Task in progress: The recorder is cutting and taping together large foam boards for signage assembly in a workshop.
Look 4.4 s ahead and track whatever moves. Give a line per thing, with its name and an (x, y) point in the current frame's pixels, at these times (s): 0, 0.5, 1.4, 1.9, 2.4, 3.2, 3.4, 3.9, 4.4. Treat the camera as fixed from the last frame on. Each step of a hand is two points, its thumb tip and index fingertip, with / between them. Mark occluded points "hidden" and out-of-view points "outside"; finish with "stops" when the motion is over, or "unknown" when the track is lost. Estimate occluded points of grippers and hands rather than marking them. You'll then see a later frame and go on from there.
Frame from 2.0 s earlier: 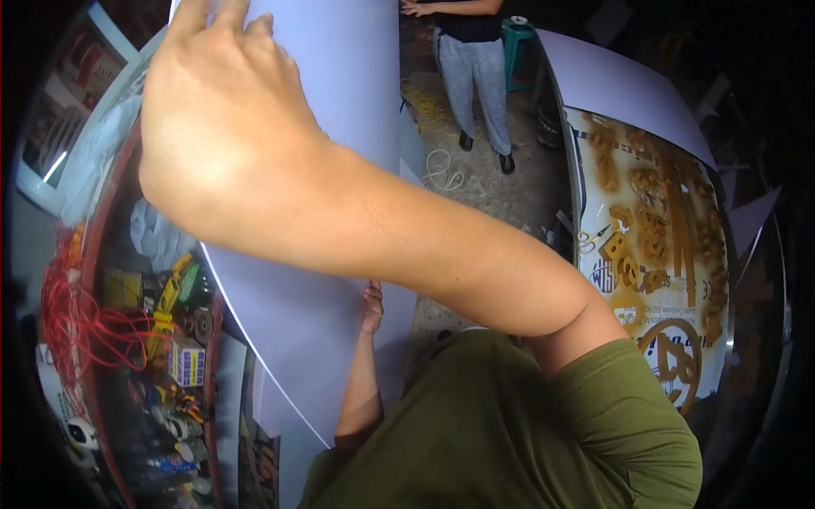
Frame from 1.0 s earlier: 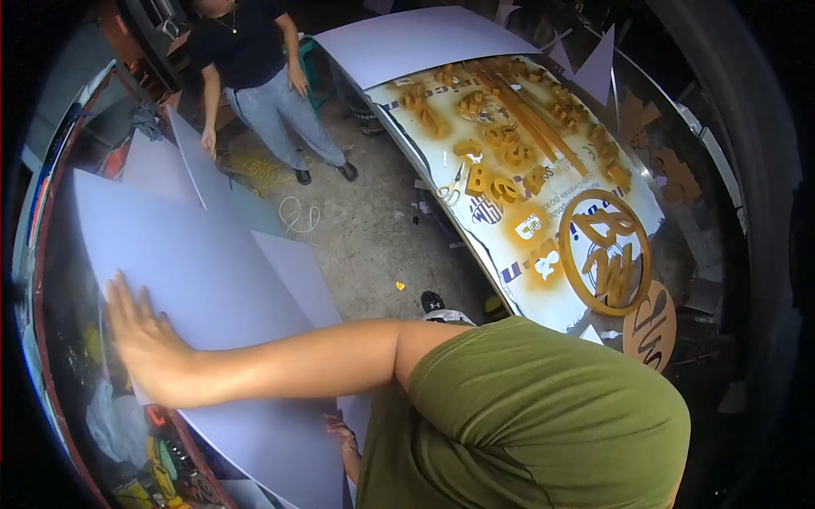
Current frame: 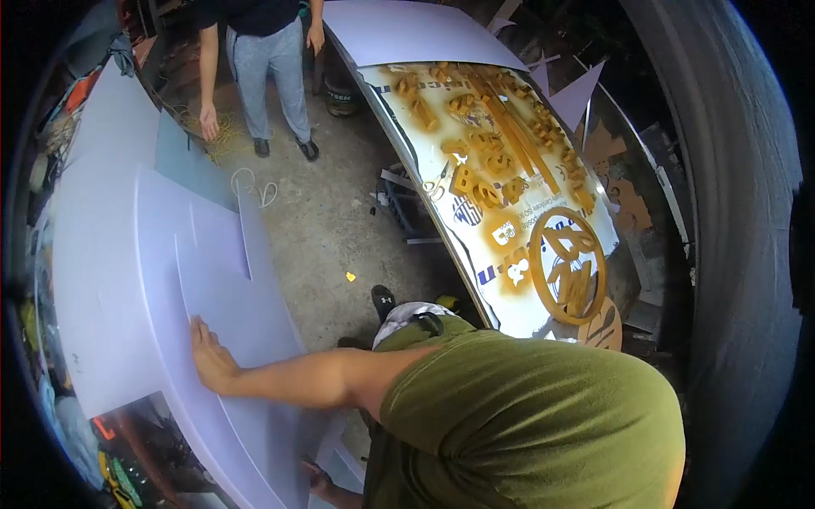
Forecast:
notched lavender-white foam board: (242, 333) (218, 259) stops
left hand: (299, 480)/(296, 468) (270, 456)/(273, 450) (296, 301)/(293, 303) (302, 313)/(300, 313) (302, 316)/(299, 317) (274, 278)/(275, 277) (244, 248)/(247, 247) (242, 210)/(244, 212) (246, 153)/(241, 149)
right hand: (208, 356)/(198, 317) (264, 288)/(258, 271) (488, 173)/(493, 166) (498, 164)/(495, 167) (505, 157)/(504, 160) (428, 140)/(426, 143) (422, 123)/(419, 126) (422, 105)/(419, 106) (456, 52)/(457, 59)

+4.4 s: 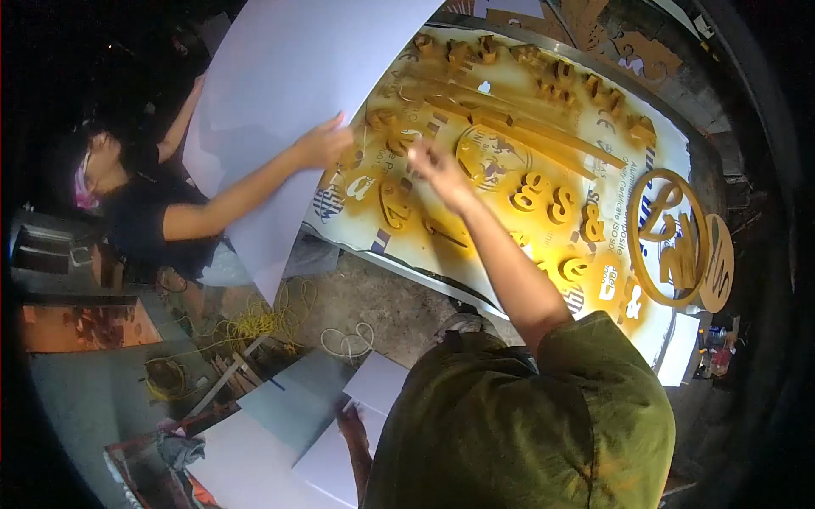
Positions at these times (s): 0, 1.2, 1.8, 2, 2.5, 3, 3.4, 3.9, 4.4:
rectangular lavender-white foam board: (280, 102) (118, 144) (233, 234) (232, 296) (293, 504) outside (396, 494) (448, 508) outside
left hand: (351, 406)/(340, 399) (200, 368)/(178, 349) (309, 387)/(281, 368) (325, 426)/(308, 395) outside outside (493, 505)/(490, 501) (538, 475)/(526, 482) outside
right hand: (410, 153)/(414, 141) (382, 73)/(223, 48) unknown

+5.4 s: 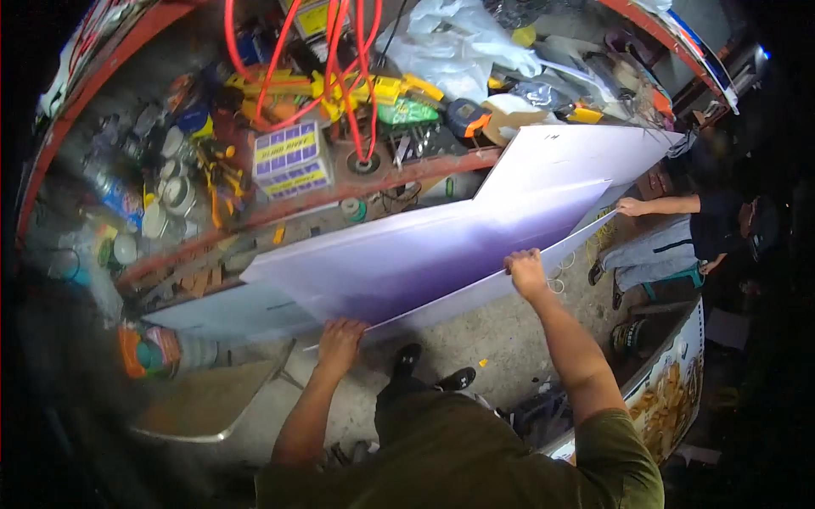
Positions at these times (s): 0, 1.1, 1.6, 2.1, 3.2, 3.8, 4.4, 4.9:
rectangular lavender-white foam board: (490, 286) (453, 259) (453, 259) (453, 259) (453, 259) (466, 270) (453, 279) (435, 284)
large white foam board with handwritten mark: (567, 165) (567, 165) (567, 165) (567, 165) (567, 165) (603, 180) (596, 203) (593, 213)
left hand: (360, 336)/(365, 329) (441, 301)/(447, 288) (703, 405)/(707, 401) (693, 338)/(695, 317) (431, 228)/(430, 219) (449, 255)/(450, 241) (451, 266)/(453, 254) (453, 269)/(451, 263)
right hand: (508, 270)/(508, 271) (503, 314)/(503, 306) (518, 357)/(516, 352) (505, 349)/(501, 345) (603, 194)/(605, 175) (592, 183)/(600, 170) (600, 203)/(606, 190) (608, 217)/(607, 206)

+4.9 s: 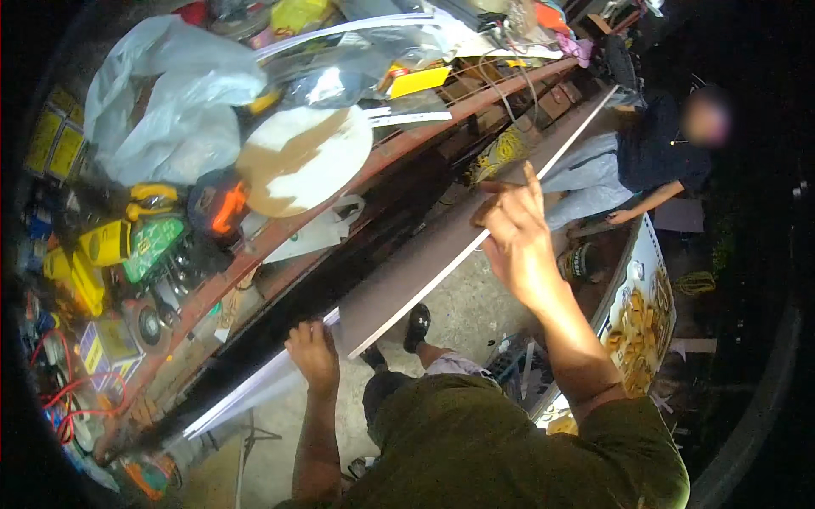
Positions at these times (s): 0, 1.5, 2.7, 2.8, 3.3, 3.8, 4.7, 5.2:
rectangular lavender-white foam board: (325, 333) (379, 294) (303, 369) (300, 370) (344, 327) (358, 289) (386, 247) (386, 247)
large white foam board with handwritten mark: (471, 227) (500, 200) (480, 254) (478, 248) (484, 226) (485, 186) (464, 120) (514, 115)
left hand: (325, 331)/(321, 325) (325, 325)/(315, 324) (338, 339)/(334, 333) (338, 337)/(334, 329) (332, 336)/(327, 325) (322, 317)/(316, 311) (274, 277)/(254, 268) (331, 298)/(331, 289)
right hand: (494, 234)/(487, 225) (472, 243)/(474, 230) (516, 247)/(509, 237) (515, 243)/(509, 232) (490, 244)/(495, 229) (465, 216)/(470, 201) (355, 132)/(351, 121) (439, 274)/(439, 264)

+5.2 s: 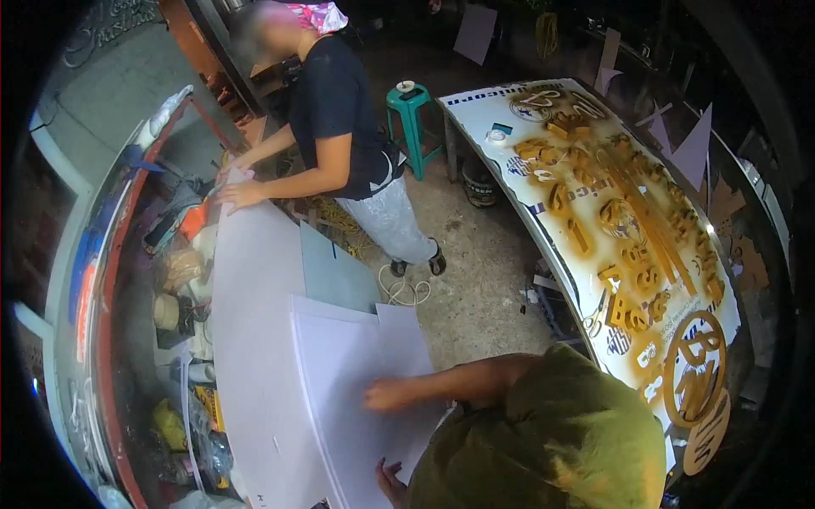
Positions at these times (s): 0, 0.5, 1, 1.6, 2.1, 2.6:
left hand: (379, 475)/(378, 466) (397, 435)/(404, 429) (398, 437)/(399, 432) (389, 410)/(390, 408) (401, 321)/(401, 319) (436, 264)/(443, 261)
right hand: (378, 414)/(371, 410) (469, 361)/(467, 358) (488, 336)/(489, 336) (523, 368)/(524, 368) (527, 332)/(526, 332) (517, 341)/(517, 348)

